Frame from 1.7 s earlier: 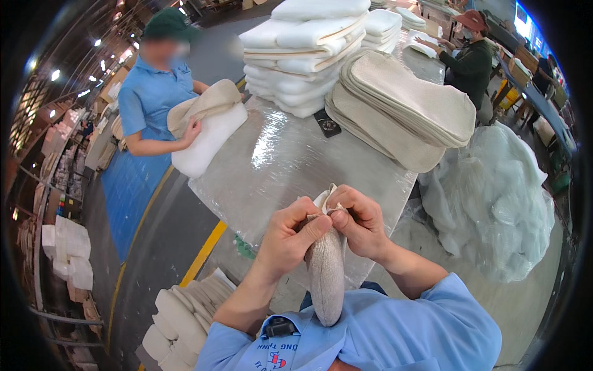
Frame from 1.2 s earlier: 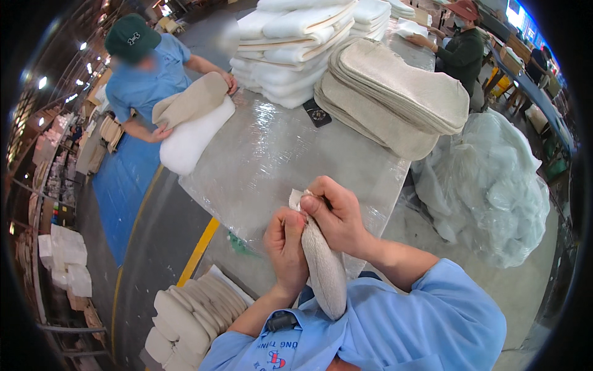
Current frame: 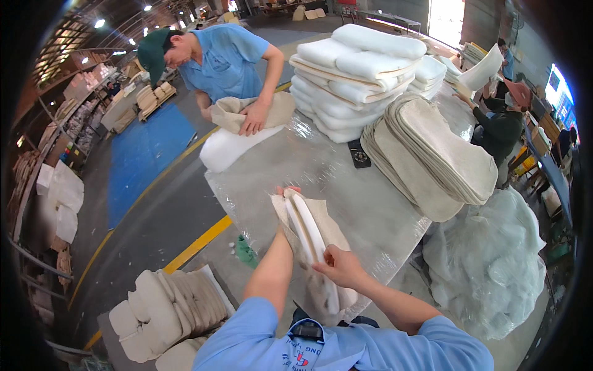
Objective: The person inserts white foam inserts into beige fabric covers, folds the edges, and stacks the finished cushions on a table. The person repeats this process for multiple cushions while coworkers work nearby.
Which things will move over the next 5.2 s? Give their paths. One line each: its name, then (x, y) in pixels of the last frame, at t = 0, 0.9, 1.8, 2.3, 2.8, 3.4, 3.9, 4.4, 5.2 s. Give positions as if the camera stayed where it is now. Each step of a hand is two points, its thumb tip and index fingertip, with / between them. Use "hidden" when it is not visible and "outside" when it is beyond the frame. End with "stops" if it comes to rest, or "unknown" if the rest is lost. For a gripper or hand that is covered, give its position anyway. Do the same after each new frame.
beige cushion with foam insert: (315, 246) (329, 232) (331, 226) (329, 230) (333, 237) (334, 258) (343, 267) (349, 274) (283, 326)
left hand: (273, 185)/(293, 186) (312, 195)/(315, 193) (285, 277)/(298, 261) (305, 283)/(294, 265) (284, 271)/(272, 256) (282, 264)/(275, 252) (303, 295)/(294, 269) (287, 280)/(306, 275) (241, 348)/(252, 333)
right hand: (316, 261)/(328, 254) (325, 191)/(326, 193) (364, 163)/(363, 169) (366, 163)/(363, 168) (394, 182)/(385, 180) (419, 246)/(414, 243) (411, 264)/(402, 265) (427, 240)/(417, 237) (330, 285)/(331, 261)

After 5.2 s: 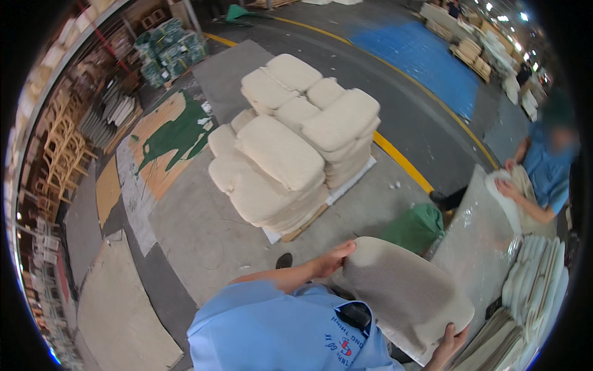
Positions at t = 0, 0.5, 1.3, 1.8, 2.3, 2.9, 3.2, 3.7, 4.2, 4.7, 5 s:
beige cushion with foam insert: (406, 292) (246, 167) (283, 165) stops
beige fabric cover: outside outside outside outside outside outside outside (481, 370) (496, 336) (433, 289) (433, 289)
left hand: (356, 244)/(365, 248) (253, 237)/(253, 221) (273, 238)/(275, 239) unknown
right hand: (450, 324)/(459, 316) (218, 138)/(213, 107) outside (319, 367)/(320, 366) outside outside outside outside outside outside/(439, 367) outside

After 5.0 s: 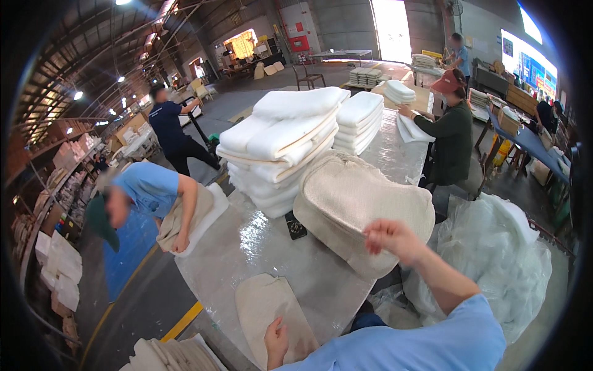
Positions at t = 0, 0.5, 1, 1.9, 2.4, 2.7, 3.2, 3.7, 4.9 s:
white foam insert: (296, 101) (296, 101) (285, 97) (278, 158) (263, 269) (253, 284) (314, 323) (316, 328) (309, 327)
left hand: (282, 324)/(277, 316) (268, 324)/(264, 320) (284, 336)/(279, 336) (262, 250)/(264, 240) (243, 295)/(257, 283) (250, 310)/(244, 302) (302, 336)/(300, 324) (304, 339)/(301, 326) (317, 318)/(303, 314)
right hand: (368, 235)/(361, 234) (335, 97)/(338, 103) (298, 78)/(305, 85) (333, 160)/(333, 148) (318, 305)/(317, 288) (340, 326)/(340, 316) (328, 341)/(318, 328) (311, 296)/(315, 299) (325, 327)/(316, 317)

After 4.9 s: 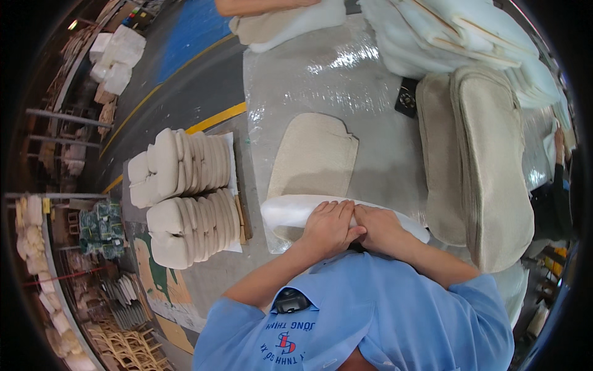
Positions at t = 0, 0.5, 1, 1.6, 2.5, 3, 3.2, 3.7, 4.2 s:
white foam insert: (343, 213) (338, 213) (341, 216) (345, 218) (345, 222) (352, 225) (349, 229) (351, 230) (347, 226)
left hand: (361, 225)/(351, 204) (294, 225)/(294, 207) (296, 173)/(307, 175) (336, 231)/(333, 195) (322, 241)/(321, 211) (318, 239)/(319, 214) (315, 237)/(318, 215) stops
right hand: (357, 235)/(359, 216) (358, 230)/(362, 211) (366, 234)/(362, 211) (362, 239)/(357, 213) (371, 234)/(370, 213) (423, 216)/(415, 218) (387, 218)/(397, 217) (388, 219)/(398, 216) (363, 223)/(374, 210)

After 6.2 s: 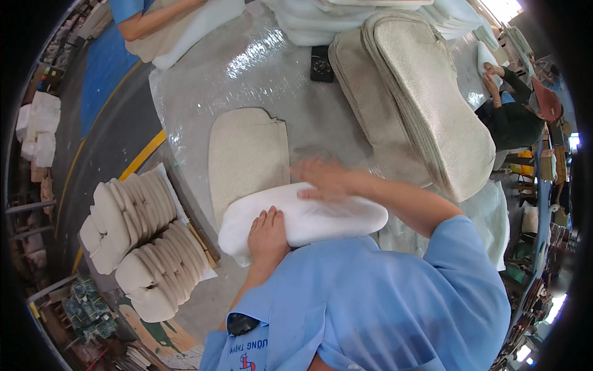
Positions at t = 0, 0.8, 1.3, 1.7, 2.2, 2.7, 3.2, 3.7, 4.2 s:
white foam insert: (302, 217) (303, 209) (301, 211) (298, 211) (291, 214) (291, 213) (288, 216) (288, 216) (292, 213)
left hand: (282, 231)/(277, 212) (281, 226)/(277, 207) (281, 226)/(278, 207) (282, 229)/(277, 205) (277, 222)/(262, 206) (223, 234)/(207, 219) (238, 226)/(224, 217) (233, 223)/(222, 214) (212, 228)/(216, 210)
right hand: (298, 197)/(294, 171) (321, 158)/(324, 157) (297, 197)/(300, 193) (294, 198)/(301, 194) (285, 208)/(284, 209) (290, 195)/(291, 192) (265, 216)/(270, 211) (261, 214)/(263, 212) (254, 202)/(258, 198)

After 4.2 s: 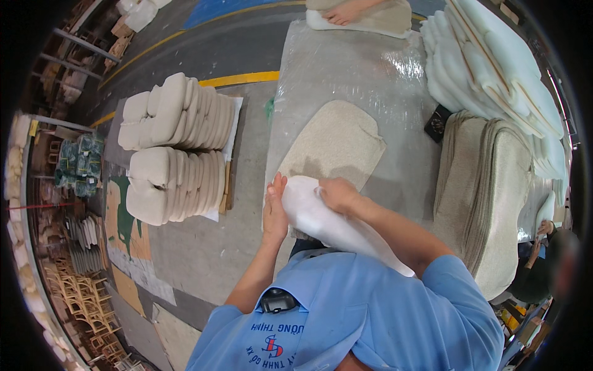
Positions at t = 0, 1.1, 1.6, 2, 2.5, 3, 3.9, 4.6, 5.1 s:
white foam insert: (341, 223) (343, 222) (342, 221) (340, 222) (337, 219) (338, 220) (338, 223) (346, 221) (358, 228)
left hand: (269, 188)/(279, 175) (351, 228)/(347, 212) (282, 200)/(281, 186) (286, 197)/(286, 183) (279, 199)/(283, 185) (280, 198)/(289, 187) (296, 186)/(295, 184) (318, 221)/(319, 208) (295, 227)/(325, 211)
right hand: (316, 192)/(319, 191) (368, 226)/(360, 214) (358, 203)/(364, 205) (300, 198)/(310, 197) (320, 188)/(327, 189) (297, 191)/(305, 194) (328, 192)/(329, 189) (357, 172)/(358, 178) (416, 224)/(414, 233)

